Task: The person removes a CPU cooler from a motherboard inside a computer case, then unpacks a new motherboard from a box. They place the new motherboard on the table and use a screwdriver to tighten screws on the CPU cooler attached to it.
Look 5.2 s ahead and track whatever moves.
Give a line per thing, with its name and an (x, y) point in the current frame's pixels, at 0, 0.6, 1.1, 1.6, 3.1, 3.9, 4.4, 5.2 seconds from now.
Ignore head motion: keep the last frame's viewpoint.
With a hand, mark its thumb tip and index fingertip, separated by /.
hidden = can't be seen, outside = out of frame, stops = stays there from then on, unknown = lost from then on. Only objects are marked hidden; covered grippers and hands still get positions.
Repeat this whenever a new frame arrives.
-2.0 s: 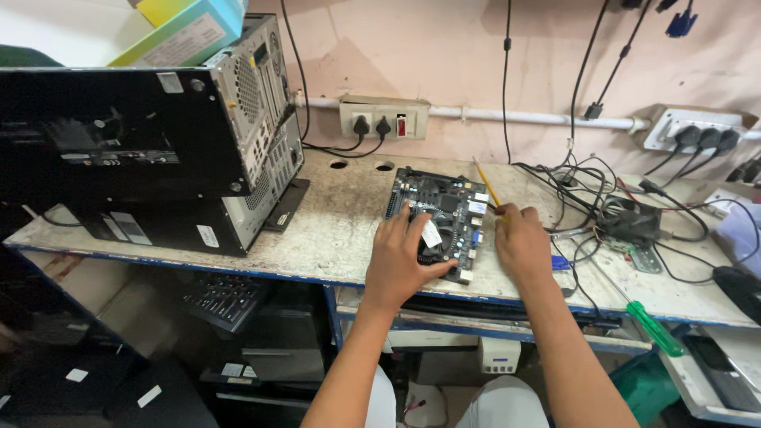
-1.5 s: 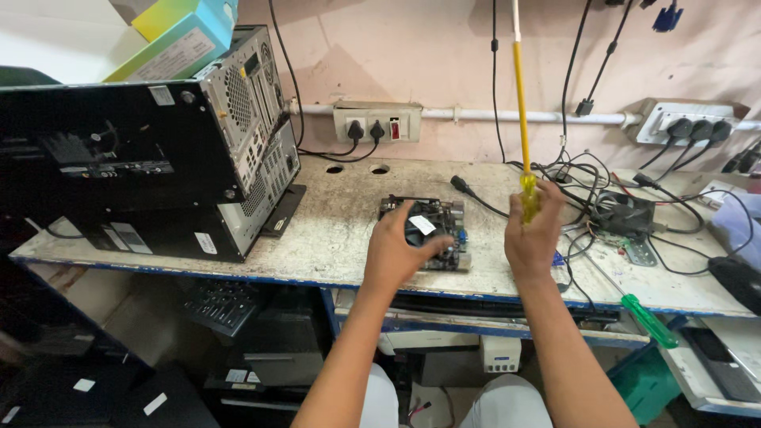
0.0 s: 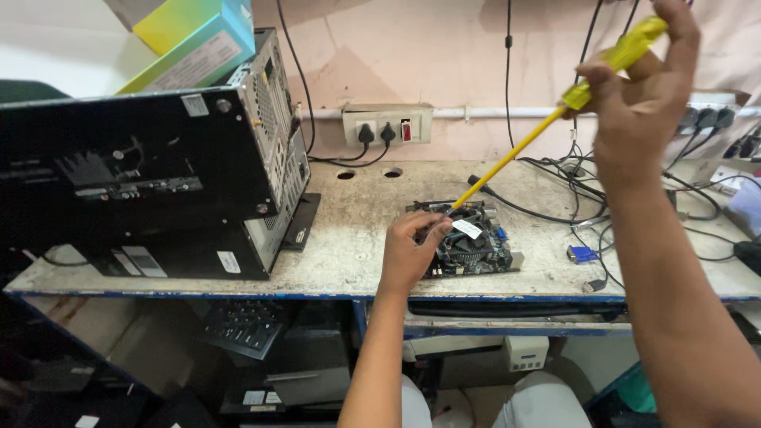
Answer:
black motherboard with CPU cooler: (463, 240) (461, 239) (462, 237) (460, 235) (449, 240) (446, 244) (451, 241) (453, 240)
long yellow screwdriver: (543, 126) (463, 115) (462, 119) (472, 127) (417, 142) (439, 139) (477, 139) (483, 139)
left hand: (450, 225)/(445, 221) (453, 227)/(451, 238) (454, 225)/(453, 235) (472, 265)/(449, 210) (449, 226)/(461, 228) (457, 228)/(460, 228) (461, 229)/(466, 234) (465, 238)/(465, 239)
right hand: (591, 69)/(653, 19) (463, 67)/(473, 30) (459, 112)/(457, 100) (464, 119)/(471, 111) (440, 154)/(448, 157) (439, 180)/(437, 174) (466, 180)/(460, 171) (467, 177)/(466, 164)

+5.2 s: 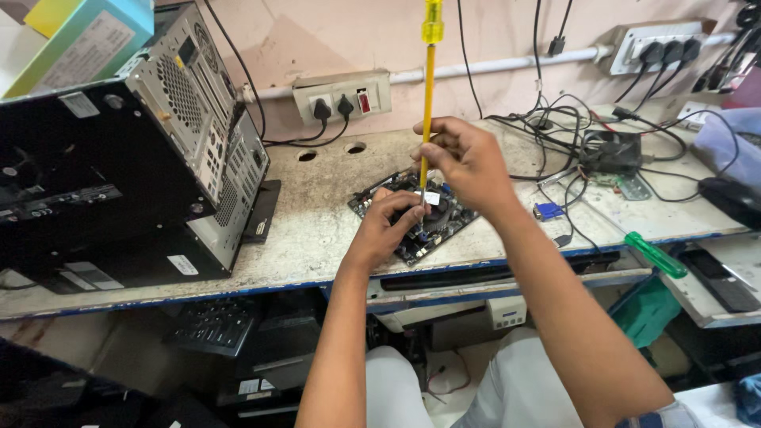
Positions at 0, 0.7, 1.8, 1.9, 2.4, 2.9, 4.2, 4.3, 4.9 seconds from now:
long yellow screwdriver: (428, 103) (425, 101) (424, 122) (430, 119) (425, 112) (435, 104) (420, 104) (417, 102) (426, 106)
right hand: (416, 147)/(415, 133) (417, 141)/(412, 130) (417, 136)/(410, 126) (427, 130)/(420, 119) (419, 137)/(407, 121) (445, 101)/(431, 99) (415, 120)/(414, 121) (417, 114)/(413, 121) (424, 119)/(422, 120)

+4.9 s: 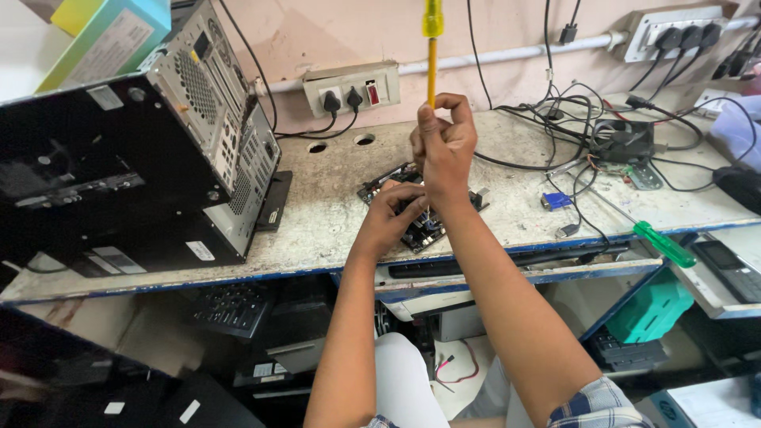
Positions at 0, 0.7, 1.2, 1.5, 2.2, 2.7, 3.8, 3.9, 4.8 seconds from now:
long yellow screwdriver: (432, 95) (420, 99) (417, 99) (429, 96) (434, 96) (415, 97) (428, 98) (425, 98) (469, 79)
left hand: (430, 203)/(431, 197) (429, 205)/(428, 197) (429, 205)/(432, 198) (427, 203)/(426, 197) (427, 202)/(426, 196) (431, 206)/(428, 202) (428, 207)/(427, 202) (429, 208)/(428, 202) (447, 227)/(418, 165)
right hand: (429, 108)/(428, 110) (417, 115)/(414, 117) (426, 109)/(416, 111) (441, 104)/(425, 114) (422, 112)/(418, 107) (407, 119)/(402, 112) (411, 138)/(413, 122) (409, 136)/(411, 119) (451, 115)/(454, 89)

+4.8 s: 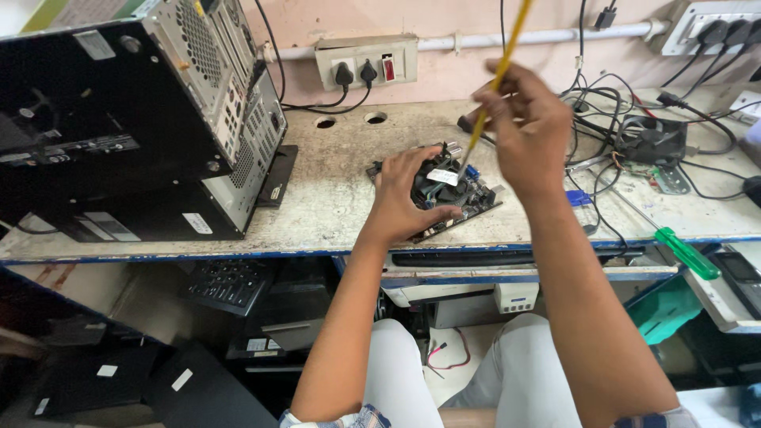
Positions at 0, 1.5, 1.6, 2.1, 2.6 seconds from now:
black motherboard with CPU cooler: (434, 190) (442, 184) (442, 186) (447, 185) (448, 183)
long yellow screwdriver: (508, 57) (495, 60) (502, 60) (530, 77) (550, 83)
left hand: (462, 218)/(437, 150) (435, 185)/(436, 165) (436, 178)/(437, 164) (438, 171)/(442, 162) (487, 162)/(491, 152)
right hand: (483, 96)/(488, 67) (484, 95)/(481, 92) (493, 90)/(484, 88) (500, 116)/(492, 101) (531, 116)/(532, 89)

